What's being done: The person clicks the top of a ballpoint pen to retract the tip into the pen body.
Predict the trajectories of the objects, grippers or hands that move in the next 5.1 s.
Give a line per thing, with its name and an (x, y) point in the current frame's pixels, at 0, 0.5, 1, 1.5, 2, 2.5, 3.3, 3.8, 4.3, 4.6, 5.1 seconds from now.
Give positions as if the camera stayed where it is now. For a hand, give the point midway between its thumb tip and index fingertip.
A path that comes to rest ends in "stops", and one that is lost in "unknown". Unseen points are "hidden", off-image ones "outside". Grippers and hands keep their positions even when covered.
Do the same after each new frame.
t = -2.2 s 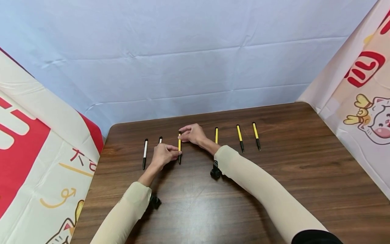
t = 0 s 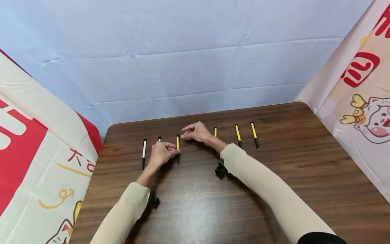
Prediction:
left hand: (183, 149) (191, 147) (197, 147) (202, 145) (209, 145) (215, 145) (218, 145) stops
right hand: (186, 134) (191, 132) (197, 130) (205, 128) (214, 126) (219, 126) (220, 128) (219, 129) (218, 130) (218, 129) (215, 127)

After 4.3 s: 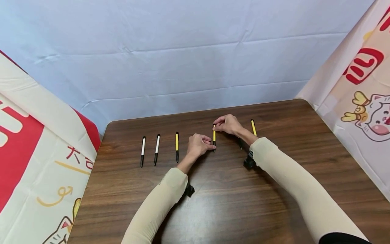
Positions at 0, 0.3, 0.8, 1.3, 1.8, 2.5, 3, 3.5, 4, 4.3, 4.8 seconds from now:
yellow ballpoint pen: (215, 138) (214, 138) (212, 137) (214, 136) (212, 137) (209, 140) (207, 140) (205, 138) (203, 140) (201, 142) (198, 144)
left hand: (218, 144) (219, 145) (218, 144) (219, 141) (216, 140) (213, 141) (212, 142) (209, 142) (206, 142) (204, 144) (202, 147)
right hand: (217, 127) (217, 126) (215, 124) (215, 122) (212, 122) (208, 122) (207, 123) (204, 123) (202, 123) (200, 125) (198, 129)

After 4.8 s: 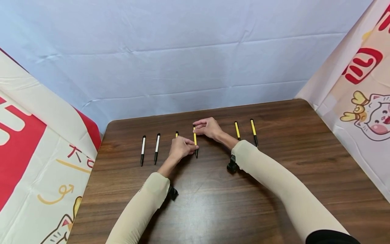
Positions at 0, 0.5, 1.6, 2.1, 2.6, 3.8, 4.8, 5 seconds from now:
left hand: (202, 146) (200, 148) (201, 148) (202, 143) (213, 139) (236, 140) (244, 143) (245, 143)
right hand: (197, 128) (197, 130) (197, 132) (202, 129) (212, 126) (239, 120) (240, 124) (240, 124)

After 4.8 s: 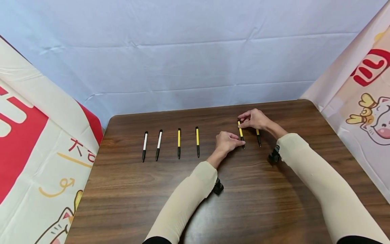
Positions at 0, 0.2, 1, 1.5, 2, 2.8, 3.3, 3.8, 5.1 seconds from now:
yellow ballpoint pen: (241, 134) (241, 134) (241, 133) (241, 132) (239, 130) (239, 130) (238, 132) (236, 132) (219, 137)
left hand: (247, 141) (248, 142) (248, 142) (248, 142) (247, 139) (245, 135) (244, 136) (242, 136) (226, 142)
right hand: (243, 123) (243, 123) (242, 122) (241, 121) (241, 118) (238, 117) (237, 118) (235, 118) (218, 123)

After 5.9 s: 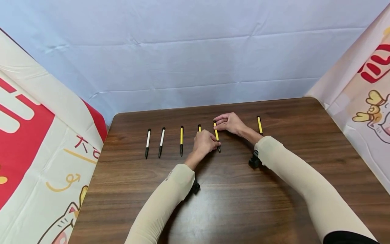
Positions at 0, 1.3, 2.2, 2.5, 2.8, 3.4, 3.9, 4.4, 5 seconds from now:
left hand: (223, 143) (225, 140) (248, 135) (253, 135) (258, 135) (263, 136) (267, 137) stops
right hand: (218, 124) (223, 125) (251, 119) (259, 118) (262, 117) stops

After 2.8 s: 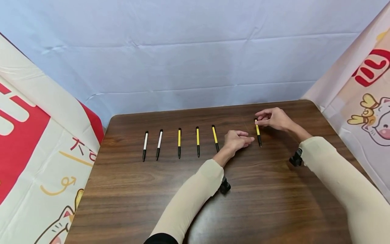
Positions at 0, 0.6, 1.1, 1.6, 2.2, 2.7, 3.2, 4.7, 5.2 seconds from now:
yellow ballpoint pen: (258, 133) (258, 133) (257, 132) (256, 132) (256, 131) (256, 129) (256, 128) (249, 128) (241, 130)
left hand: (256, 137) (261, 138) (264, 139) (264, 138) (266, 140) (265, 138) (268, 139) (259, 135) (251, 137)
right hand: (260, 120) (260, 121) (259, 122) (259, 122) (259, 121) (259, 118) (257, 119) (249, 116) (242, 118)

